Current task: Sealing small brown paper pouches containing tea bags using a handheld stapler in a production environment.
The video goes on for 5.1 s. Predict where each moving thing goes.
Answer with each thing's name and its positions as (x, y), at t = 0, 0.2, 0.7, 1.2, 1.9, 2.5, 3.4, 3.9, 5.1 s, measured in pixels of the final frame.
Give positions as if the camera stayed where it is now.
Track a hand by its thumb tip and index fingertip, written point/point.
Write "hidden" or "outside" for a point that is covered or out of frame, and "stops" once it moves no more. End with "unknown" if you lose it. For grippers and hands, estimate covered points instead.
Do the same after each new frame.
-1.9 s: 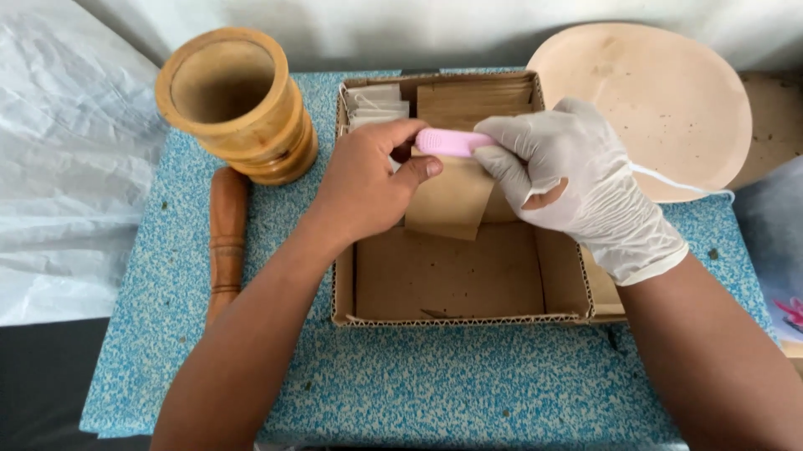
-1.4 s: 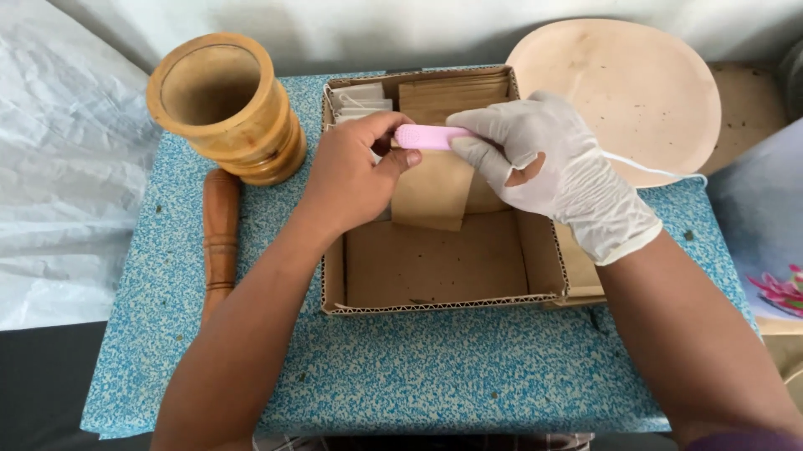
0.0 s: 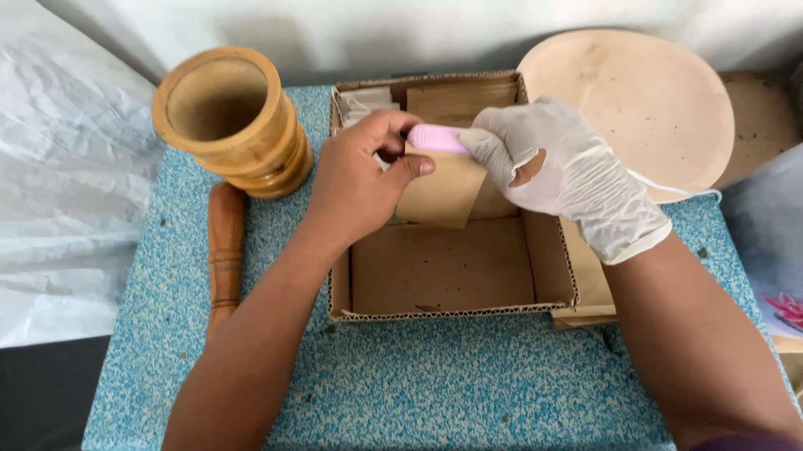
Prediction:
brown paper pouch: (440, 187) (440, 185) (438, 187) (441, 192) (440, 189) (443, 203) (442, 190) (441, 192) (444, 198)
left hand: (434, 164)/(423, 131) (432, 161)/(423, 127) (429, 157)/(397, 125) (433, 157)/(418, 140) (435, 158)/(421, 150) (450, 166)/(405, 166) (441, 165)/(390, 172) (445, 162)/(405, 169) (467, 177)/(433, 156)

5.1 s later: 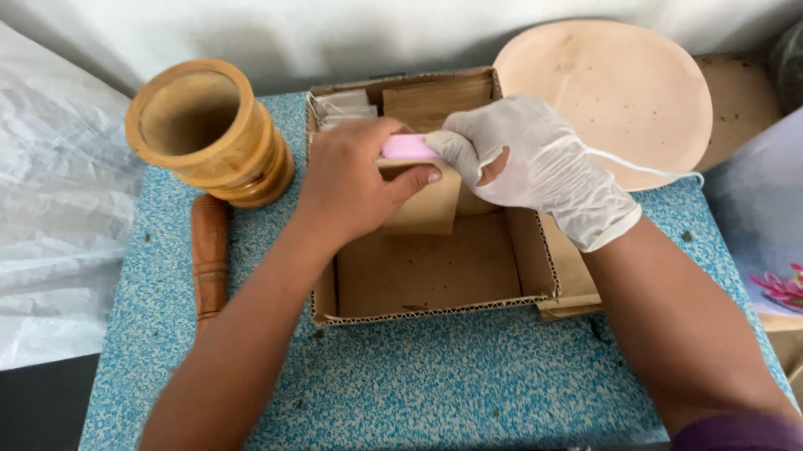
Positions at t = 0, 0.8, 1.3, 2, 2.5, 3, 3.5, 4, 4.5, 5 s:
pink handheld heat sealer: (413, 147) (413, 147) (412, 145) (435, 119) (492, 106) (719, 163) (715, 227) (706, 242) (702, 256) (697, 273)
brown paper pouch: (420, 197) (419, 190) (417, 189) (427, 180) (443, 203) stops
left hand: (441, 174)/(407, 155) (420, 178)/(420, 126) (403, 187)/(394, 104) (411, 190)/(399, 121) (437, 155)/(412, 69) (643, 163)/(664, 130) (661, 220)/(644, 217) (646, 241)/(629, 232) (535, 144)/(542, 136) (407, 193)/(384, 143)
right hand: (432, 138)/(473, 156) (433, 136)/(474, 158) (433, 139)/(469, 151) (455, 114)/(485, 130) (486, 126)/(498, 98) (644, 188)/(719, 209) (647, 252)/(712, 248) (647, 266)/(713, 261) (576, 181)/(605, 143) (428, 207)/(419, 132)

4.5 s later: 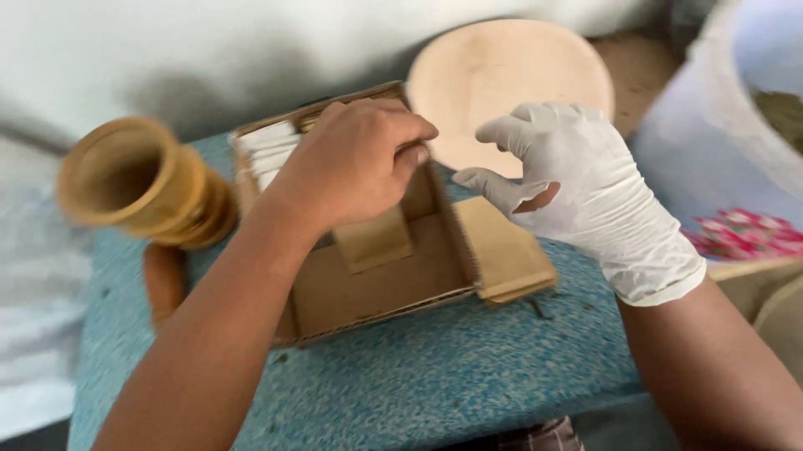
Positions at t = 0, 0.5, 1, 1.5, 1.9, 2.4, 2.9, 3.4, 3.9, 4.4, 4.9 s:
pink handheld heat sealer: (576, 219) (467, 249) stops
brown paper pouch: (371, 236) (371, 236) (349, 210) (334, 200) (347, 217) (341, 208) (318, 214) (331, 201) (342, 208) stops
left hand: (421, 148)/(431, 139) (329, 210)/(301, 167) (320, 210)/(311, 164) (310, 190)/(286, 147) (337, 219)/(302, 171) (322, 210)/(297, 166) (313, 185)/(286, 150) (324, 201)/(317, 177) (331, 209)/(322, 187) (327, 209)/(329, 197) (331, 207)/(335, 195)
right hand: (466, 175)/(486, 138) (348, 219)/(324, 153) (343, 220)/(321, 150) (327, 202)/(308, 126) (346, 199)/(321, 139) (357, 207)/(326, 151) (344, 177)/(320, 160) (363, 200)/(355, 165) (389, 196)/(392, 180) (393, 199)/(396, 186) (393, 190)/(391, 178)

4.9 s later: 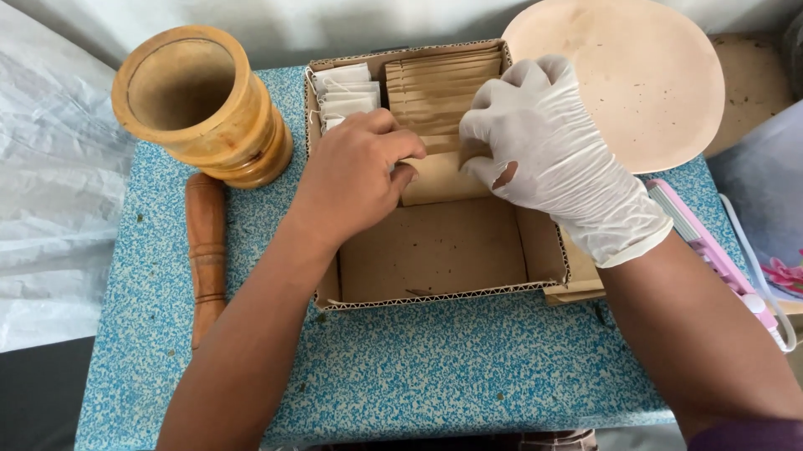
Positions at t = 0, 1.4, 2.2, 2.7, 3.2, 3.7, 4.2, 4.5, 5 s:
brown paper pouch: (442, 178) (438, 177) (438, 174) (399, 191) stops
white tea bag: hidden hidden hidden (362, 180) (362, 180) (364, 177) (357, 161) (347, 151) (377, 140)
left hand: (410, 170)/(418, 157) (396, 165)/(411, 155) (398, 156)/(399, 168) (359, 147)/(356, 132) (364, 170)/(350, 145) (338, 153)/(339, 156) (330, 140)/(330, 159) (327, 139)/(339, 142) (371, 141)/(373, 131)
right hand: (480, 163)/(480, 149) (482, 165)/(490, 153) (471, 175)/(481, 153) (449, 166)/(456, 125) (399, 174)/(390, 146) (407, 174)/(400, 149) (392, 174)/(391, 155) (383, 156)/(382, 154) (407, 133)/(415, 139)

